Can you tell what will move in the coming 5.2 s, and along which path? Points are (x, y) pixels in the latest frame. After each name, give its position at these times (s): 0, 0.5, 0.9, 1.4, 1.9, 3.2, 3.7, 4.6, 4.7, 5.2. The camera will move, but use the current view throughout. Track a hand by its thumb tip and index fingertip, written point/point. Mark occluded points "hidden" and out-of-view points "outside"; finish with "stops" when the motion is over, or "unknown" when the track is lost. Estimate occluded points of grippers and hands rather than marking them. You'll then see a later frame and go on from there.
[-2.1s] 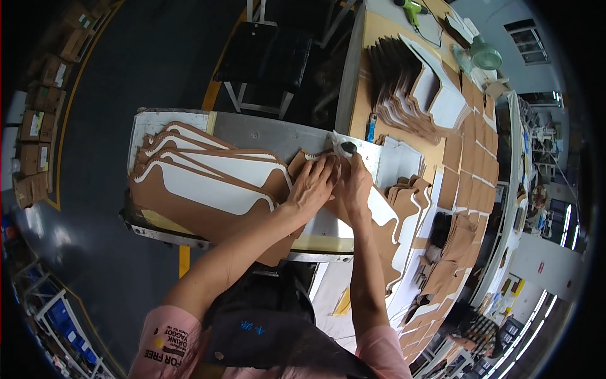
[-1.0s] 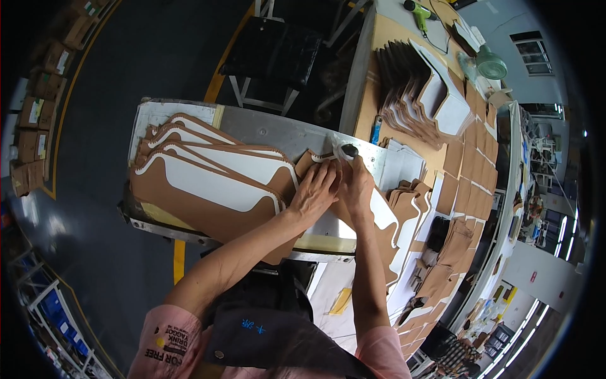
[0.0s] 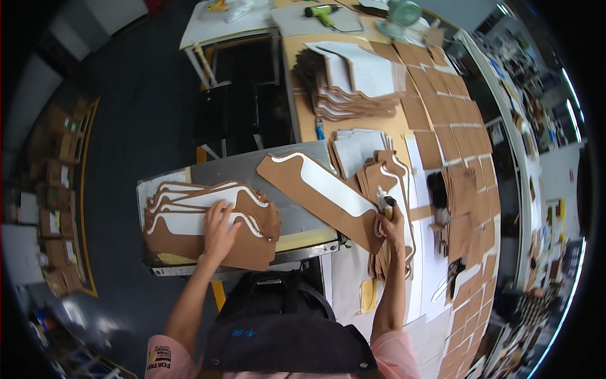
hammer with wrapped head and wooden handle: (389, 210) (421, 266) (376, 266) (353, 242) (338, 192) (326, 177) (320, 176) (331, 175) (361, 177) (323, 176)
brown leather panel with white backing: (324, 196) (388, 213) stops
brown leather panel with white backing: (206, 235) (206, 235) (205, 233) (250, 209) (261, 203) (259, 204) (259, 204) (280, 210) (304, 206) (317, 199)
left hand: (238, 224)/(231, 205) (232, 224)/(233, 205) (231, 224)/(230, 214) (285, 177)/(286, 172) (310, 213)/(311, 190) (313, 212)/(312, 187) (313, 211)/(313, 188) (296, 180)/(292, 175) (294, 185)/(290, 177) (301, 210)/(294, 189)
right hand: (380, 214)/(384, 209) (417, 261)/(424, 260) (367, 260)/(372, 263) (343, 234)/(343, 235) (332, 191)/(338, 192) (321, 178)/(329, 181) (314, 179)/(322, 178) (321, 182)/(328, 171) (349, 185)/(357, 172) (318, 181)/(323, 182)

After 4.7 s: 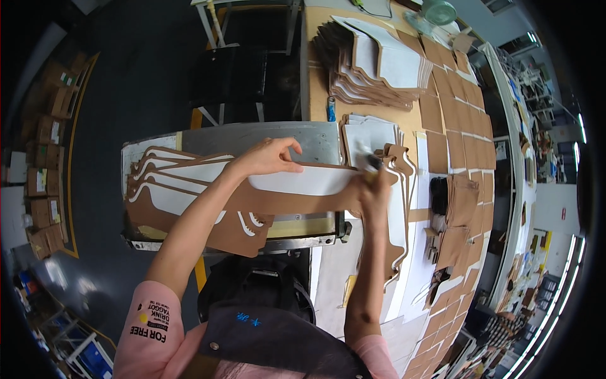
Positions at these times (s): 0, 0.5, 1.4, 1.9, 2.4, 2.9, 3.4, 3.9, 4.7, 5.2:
hammer with wrapped head and wooden handle: (372, 171) (332, 163) (307, 146) (305, 154) (298, 155) (366, 171) (401, 209) (405, 246) (269, 225) (351, 188)
brown leather panel with white backing: (305, 191) (307, 183) (310, 183) (312, 183) (311, 183) (302, 180) (342, 192) (389, 209) (375, 205) (375, 205)
brown leather panel with white backing: (189, 216) (189, 216) (189, 216) (189, 216) (189, 216) (189, 216) (189, 216) (189, 216) (194, 209) (251, 167)
left hand: (298, 168)/(294, 158) (300, 195)/(296, 172) unknown
right hand: (358, 177)/(368, 164) (325, 167)/(331, 169) (301, 154)/(307, 150) (299, 161)/(304, 156) (295, 160)/(298, 156) (357, 171)/(359, 164) (394, 211)/(400, 202) (398, 245)/(405, 242) (257, 223)/(266, 219) (340, 184)/(345, 184)

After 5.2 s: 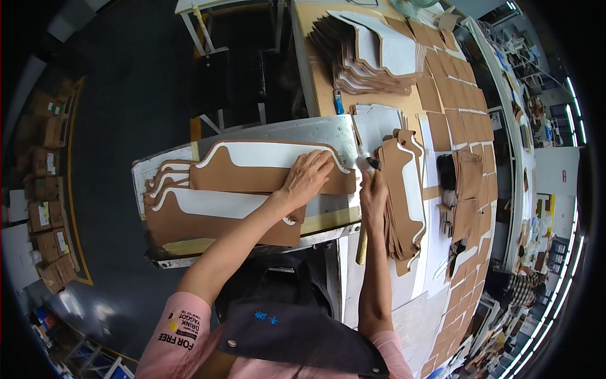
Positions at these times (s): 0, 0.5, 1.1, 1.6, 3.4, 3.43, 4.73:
hammer with wrapped head and wooden handle: (372, 176) (360, 168) (355, 155) (353, 153) (431, 186) (433, 187) (333, 145)
brown leather panel with white backing: (271, 168) (270, 170) (268, 170) (266, 171) (361, 186) (361, 186) (346, 179)
left hand: (326, 180)/(331, 165) (331, 186)/(335, 166) (332, 184)/(333, 163) (333, 184)/(333, 164) (319, 179)/(317, 162) stops
right hand: (362, 174)/(365, 173) (354, 170)/(359, 167) (349, 155)/(355, 160) (341, 155)/(350, 160) (423, 186)/(429, 181) (422, 184)/(428, 180) (326, 150)/(333, 148)

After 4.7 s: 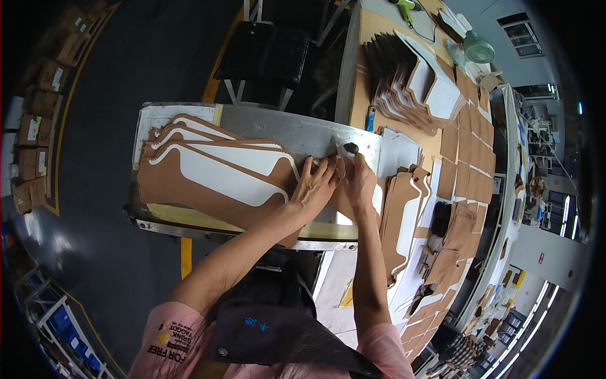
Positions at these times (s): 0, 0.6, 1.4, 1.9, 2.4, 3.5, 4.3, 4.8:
hammer with wrapped head and wooden handle: (355, 159) (351, 164) (390, 212) (418, 254) (418, 258) (374, 202) (368, 189) (369, 180)
brown leather panel with white backing: (358, 196) (358, 198) (350, 200) (404, 225) stops
brown leather panel with white backing: (219, 189) (219, 189) (219, 189) (219, 189) (219, 189) (293, 168) (284, 167) (282, 166)
left hand: (327, 187)/(334, 170) (326, 189)/(334, 169) (325, 190)/(331, 169) (256, 202)/(262, 175) (255, 197)/(264, 176) (337, 205)/(347, 190) (337, 205)/(345, 185) (338, 205)/(346, 184)
right hand: (347, 161)/(354, 162) (342, 168)/(350, 166) (385, 215)/(386, 208) (413, 253)/(417, 253) (416, 256)/(421, 254) (370, 205)/(375, 201) (363, 190)/(366, 193) (362, 181)/(367, 184)

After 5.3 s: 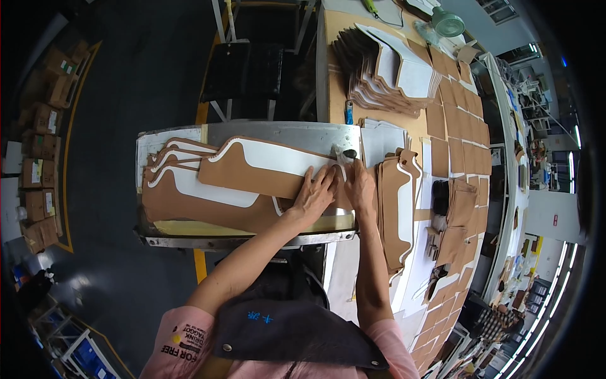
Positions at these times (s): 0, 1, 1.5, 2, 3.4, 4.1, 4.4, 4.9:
hammer with wrapped head and wooden handle: (353, 165) (367, 194) (373, 171) (392, 181) (342, 155) (332, 164) (327, 166) (349, 153)
brown leather panel with white backing: (272, 171) (274, 172) (298, 169) (343, 177) (346, 184) stops
left hand: (333, 199)/(336, 178) (316, 173)/(322, 153) (332, 167)/(333, 156) (318, 175)/(317, 155) (326, 187)/(324, 166) (324, 188)/(321, 171) (318, 193)/(318, 177) (319, 193)/(318, 175)
right hand: (346, 168)/(353, 169) (360, 193)/(363, 193) (361, 176)/(370, 164) (383, 181)/(388, 176) (335, 161)/(341, 160) (326, 171)/(334, 165) (324, 171)/(328, 166) (343, 156)/(349, 157)

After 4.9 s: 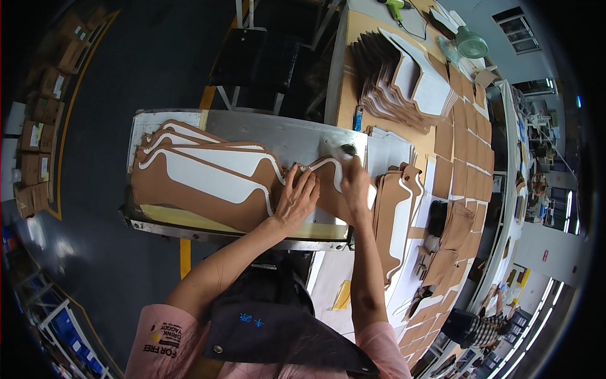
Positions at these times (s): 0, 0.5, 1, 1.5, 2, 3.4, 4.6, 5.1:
hammer with wrapped head and wooden handle: (351, 160) (384, 205) (427, 239) (397, 256) (375, 209) (361, 181) (364, 186) (365, 173)
brown leather panel with white backing: (347, 193) (344, 196) (390, 214) (392, 226) stops
brown leather panel with white backing: (201, 190) (201, 190) (201, 190) (203, 188) (280, 175) (276, 176) (273, 176) (289, 178)
left hand: (314, 197)/(315, 179) (314, 196)/(317, 179) (266, 190)/(270, 171) (239, 188)/(244, 175) (332, 172)/(340, 158) (333, 200)/(339, 180) (325, 189)/(333, 170) (333, 173)/(331, 165)
right hand: (345, 162)/(351, 165) (378, 206)/(378, 197) (416, 241)/(424, 232) (389, 250)/(394, 248) (369, 205)/(372, 199) (357, 181)/(361, 186) (356, 184)/(360, 183) (357, 178)/(366, 173)

